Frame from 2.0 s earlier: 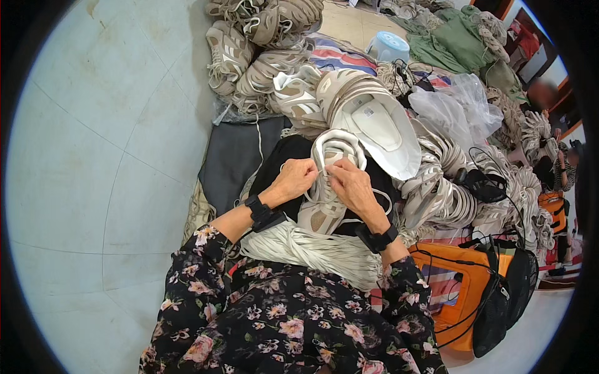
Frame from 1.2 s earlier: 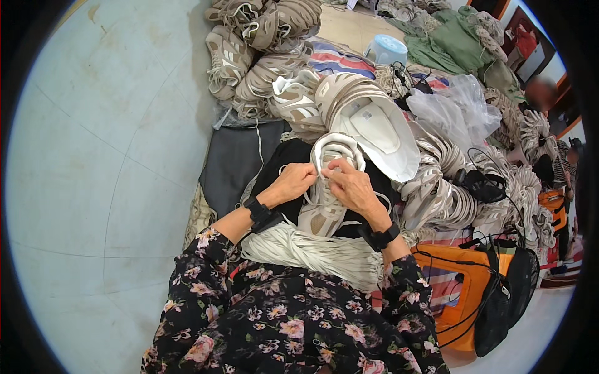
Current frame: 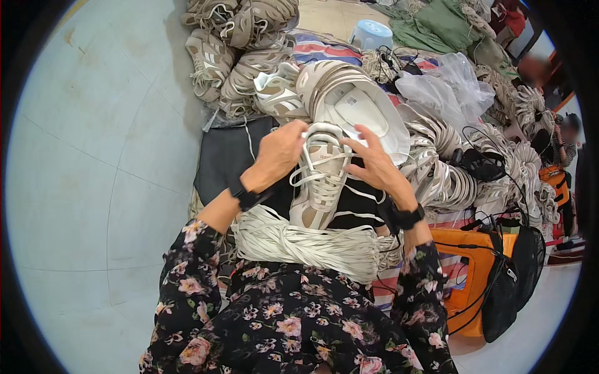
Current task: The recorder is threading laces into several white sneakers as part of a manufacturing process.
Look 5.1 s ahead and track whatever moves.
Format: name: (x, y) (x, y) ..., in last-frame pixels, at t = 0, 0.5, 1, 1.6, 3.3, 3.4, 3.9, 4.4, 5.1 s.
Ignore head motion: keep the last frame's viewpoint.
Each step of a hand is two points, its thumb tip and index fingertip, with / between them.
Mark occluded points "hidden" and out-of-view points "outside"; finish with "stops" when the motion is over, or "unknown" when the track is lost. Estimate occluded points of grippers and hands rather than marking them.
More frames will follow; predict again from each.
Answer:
white shoelace: (318, 175) (329, 181) (311, 163) (333, 170) (320, 176) (320, 175) (318, 174) (315, 179) (323, 169)
left hand: (304, 138)/(305, 133) (338, 171)/(339, 170) (217, 129)/(213, 130) (294, 160)/(296, 147) (288, 160)/(290, 159) (288, 161)/(291, 160) (302, 165)/(303, 170) (303, 162)/(299, 160) (310, 148)/(310, 143)
right hand: (351, 166)/(348, 140) (348, 177)/(344, 159) (348, 169)/(342, 154) (425, 172)/(424, 169) (353, 173)/(351, 177) (352, 172)/(351, 175) (339, 164)/(340, 156) (317, 165)/(315, 158) (363, 161)/(368, 150)

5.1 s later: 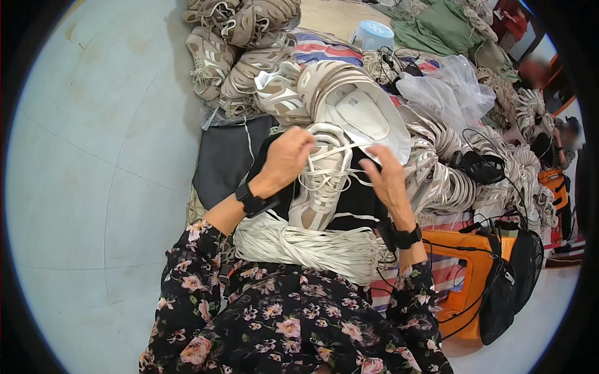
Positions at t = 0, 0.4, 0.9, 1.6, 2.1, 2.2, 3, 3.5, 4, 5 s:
white and beige sneaker upper: (321, 178) (323, 181) (320, 179) (324, 178) (318, 177) (324, 181) (373, 142) (366, 140) (375, 128) (384, 147)
stack of nested sneaker uppers: hidden hidden hidden hidden hidden hidden (344, 86) (353, 87) (351, 87) (361, 101)
left hand: (313, 148)/(312, 143) (339, 166)/(337, 163) (273, 161)/(279, 139) (300, 181)/(304, 172) (292, 178)/(291, 147) (293, 159)/(289, 132) (328, 106)/(309, 85) (331, 108)/(316, 85) (335, 109)/(319, 87) (328, 126)/(320, 87)
right hand: (365, 163)/(370, 152) (356, 168)/(356, 165) (350, 194)/(347, 170) (346, 194)/(351, 185) (333, 170)/(340, 160) (313, 165)/(325, 161) (385, 107)/(376, 109) (397, 123)/(398, 114) (387, 167)/(397, 129) (401, 146)/(405, 153)

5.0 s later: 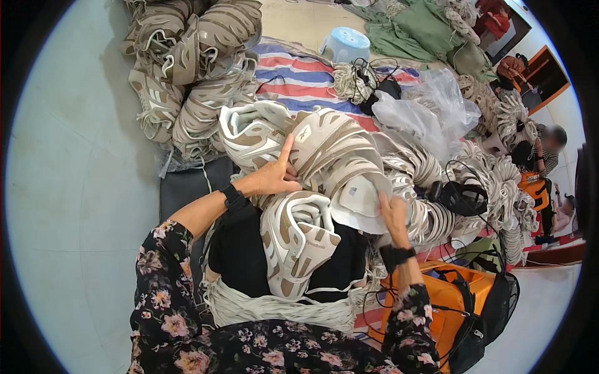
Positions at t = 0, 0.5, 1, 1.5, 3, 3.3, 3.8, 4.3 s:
white and beige sneaker upper: (359, 194) (362, 196) (381, 208) (378, 205) (366, 198) (369, 192) (373, 200) (373, 200)
white and beige sneaker upper: (298, 243) (298, 243) (298, 243) (303, 244) (297, 243) (305, 242) stops
stack of nested sneaker uppers: (335, 150) (328, 148) (369, 162) (363, 152) (346, 156) (352, 150) stops
stack of nested sneaker uppers: (255, 134) (254, 144) (322, 117) (292, 124) stops
left hand: (296, 188)/(285, 135) (242, 176)/(240, 166) (309, 129)/(308, 118) (307, 208)/(309, 190) (285, 210)/(287, 192) (295, 208)/(300, 192) (318, 245)/(325, 216) (298, 227)/(299, 196)
right hand: (379, 195)/(383, 198) (352, 207)/(357, 192) (374, 186)/(371, 187) (348, 209)/(344, 193) (345, 196)/(360, 167) (359, 195)/(368, 172) (337, 235)/(335, 226) (334, 221)/(331, 204)

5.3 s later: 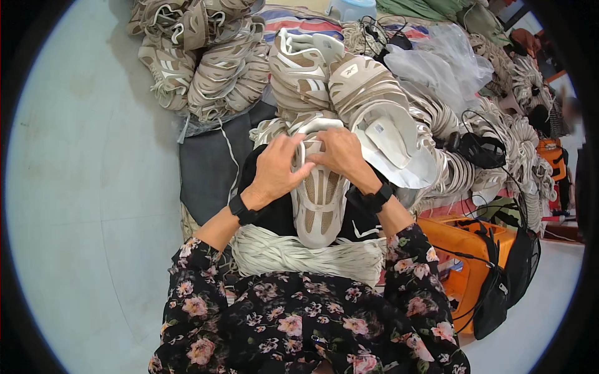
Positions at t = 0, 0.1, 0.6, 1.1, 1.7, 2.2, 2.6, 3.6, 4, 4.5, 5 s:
white shoelace: hidden hidden hidden (341, 238) (330, 221) (356, 193) (357, 208) (322, 207) stops
left hand: (307, 167)/(305, 137) (314, 179)/(320, 144) (317, 184)/(321, 146) (305, 182)/(307, 151) (303, 240)/(309, 240) (354, 206)/(354, 213) (305, 228)/(310, 239) (305, 199)/(303, 205) (314, 201)/(307, 205) (315, 203)/(308, 207) (311, 206)/(310, 207)
right hand: (313, 157)/(320, 142) (318, 158)/(325, 141) (339, 165)/(345, 151) (316, 257)/(319, 241) (361, 206)/(363, 207) (356, 200)/(354, 183) (414, 185)/(413, 188) (337, 207)/(336, 205) (335, 207)/(336, 205) (331, 207)/(333, 205) (331, 208)/(330, 208)

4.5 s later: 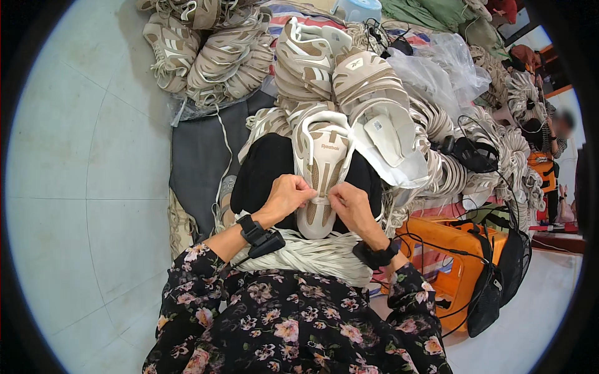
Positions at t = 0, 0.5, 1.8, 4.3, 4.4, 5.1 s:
white shoelace: (321, 195) (320, 197) (301, 187) hidden (313, 188) (330, 194)
left hand: (315, 193)/(307, 197) (310, 195)/(309, 197) (181, 158)/(179, 159) unknown
right hand: (332, 197)/(333, 195) (331, 199)/(330, 198) (348, 197)/(349, 198) unknown

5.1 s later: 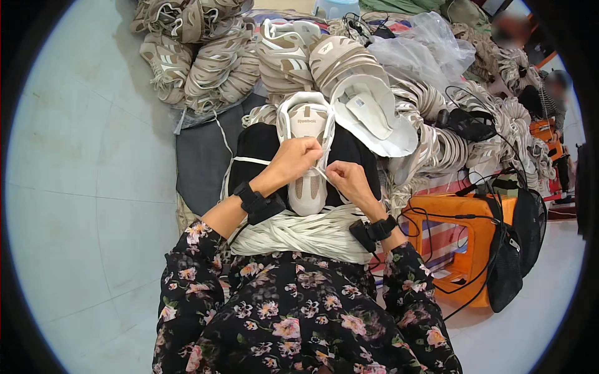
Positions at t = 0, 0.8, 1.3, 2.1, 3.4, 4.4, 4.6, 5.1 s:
white shoelace: (318, 170) (313, 169) (301, 175) (304, 172) (324, 164) (311, 160) (307, 169) (299, 157)
left hand: (319, 152)/(319, 155) (308, 153)/(311, 155) (294, 175)/(293, 176) (299, 175)/(300, 154) (315, 169)/(317, 165) (298, 139)/(310, 124) (300, 128)/(292, 99) (285, 123)/(288, 119)
right hand: (329, 172)/(328, 173) (323, 170)/(324, 168) (308, 164)/(306, 161) (310, 165)/(309, 162) (328, 174)/(327, 153) (343, 118)/(333, 121) (317, 123)/(309, 128) (304, 137)/(297, 143)

